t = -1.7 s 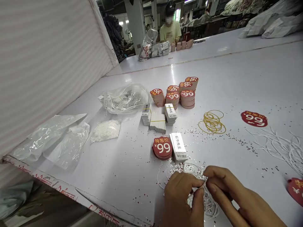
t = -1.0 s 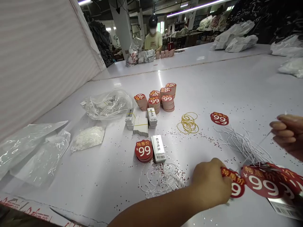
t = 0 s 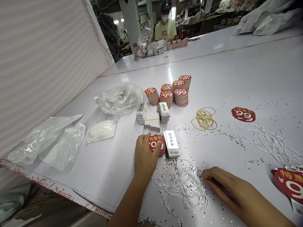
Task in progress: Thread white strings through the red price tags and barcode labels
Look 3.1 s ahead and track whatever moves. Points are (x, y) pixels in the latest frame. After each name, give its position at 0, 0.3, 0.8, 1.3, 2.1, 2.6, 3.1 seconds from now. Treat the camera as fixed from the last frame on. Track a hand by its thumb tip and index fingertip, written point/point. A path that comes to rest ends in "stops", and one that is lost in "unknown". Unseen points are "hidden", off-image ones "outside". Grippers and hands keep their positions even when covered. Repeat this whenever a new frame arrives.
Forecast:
white barcode label: (172, 143) (172, 143) (172, 143) (172, 143) (175, 142) (184, 144) hidden
white string: hidden (191, 175) (199, 170) (199, 148) hidden hidden hidden
left hand: (157, 141)/(151, 133) (154, 141)/(149, 135) (152, 141)/(148, 136) (150, 142)/(150, 137) (149, 141)/(150, 138) (156, 145)/(152, 144) (149, 142)/(146, 136)
right hand: (204, 179)/(202, 184) (194, 173)/(194, 179) (208, 171)/(205, 171) (201, 140)/(198, 142) (170, 136)/(185, 142) (178, 136)/(191, 148) unknown

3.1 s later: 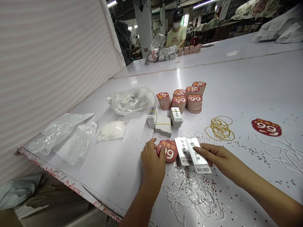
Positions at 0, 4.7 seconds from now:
red price tag: (167, 151) outside
left hand: (160, 147)/(157, 140) (262, 169)/(250, 163)

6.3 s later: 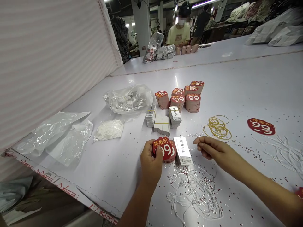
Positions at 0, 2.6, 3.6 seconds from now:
red price tag: (164, 148) (212, 190) outside
white barcode label: (183, 151) (216, 192) outside
white string: (200, 154) (217, 188) outside
left hand: (159, 145)/(159, 143) (207, 191)/(221, 198) (296, 190)/(275, 170)
right hand: (195, 139)/(192, 144) (218, 187)/(215, 193) unknown

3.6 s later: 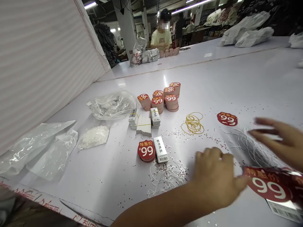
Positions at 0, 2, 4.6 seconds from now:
red price tag: (146, 150) (141, 147) (174, 178)
white barcode label: (160, 149) (160, 149) (180, 179)
white string: hidden (180, 139) (180, 173)
left hand: (242, 170)/(230, 156) (138, 145)/(135, 139) (171, 186)/(183, 181)

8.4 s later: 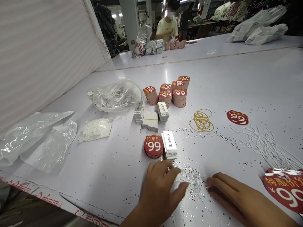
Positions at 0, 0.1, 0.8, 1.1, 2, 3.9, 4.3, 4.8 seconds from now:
pile of white strings: (186, 183) (179, 183) stops
red price tag: (153, 144) (153, 144) (153, 144) (154, 144) (154, 148) (185, 178) (215, 185) (249, 181)
white barcode label: (169, 144) (169, 144) (169, 144) (169, 144) (179, 146) (187, 176) (219, 187) (253, 201)
white string: hidden hidden (202, 180) (219, 161) hidden (196, 170) (220, 181) (277, 153)
left hand: (179, 176)/(180, 170) (159, 155)/(161, 150) (151, 144)/(148, 135) (150, 143)/(148, 134) (154, 144)/(153, 144) (184, 183)/(193, 180) (211, 185)/(226, 191) (240, 176)/(242, 166)
right hand: (211, 188)/(205, 188) (208, 185)/(206, 190) (204, 184)/(203, 186) (216, 161)/(212, 160) (174, 136)/(188, 148) (196, 177)/(190, 167) (223, 179)/(220, 185) outside

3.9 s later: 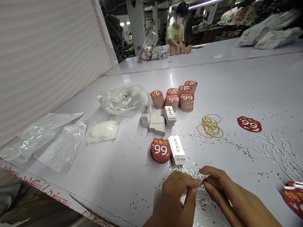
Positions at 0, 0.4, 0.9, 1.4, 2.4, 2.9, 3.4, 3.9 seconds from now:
red price tag: (194, 185) (234, 196) (278, 195) outside hidden hidden hidden hidden
white barcode label: (197, 183) (232, 197) (271, 216) hidden hidden hidden hidden hidden
white string: (205, 177) (233, 191) (297, 164) (288, 161) hidden hidden hidden hidden
red price tag: (160, 149) (160, 149) (160, 149) (160, 149) (160, 149) (161, 148) (161, 149) (191, 179)
white barcode label: (178, 149) (178, 149) (178, 149) (178, 149) (178, 149) (177, 150) (179, 149) (194, 199)
left hand: (194, 191)/(204, 188) (223, 194)/(240, 202) (255, 187)/(257, 176) outside/(283, 185) (157, 146)/(154, 137) (156, 146)/(154, 138) (159, 145)/(159, 144) (191, 167)/(191, 166)
right hand: (206, 185)/(200, 174) (237, 189)/(233, 195) outside (282, 136)/(276, 130) unknown

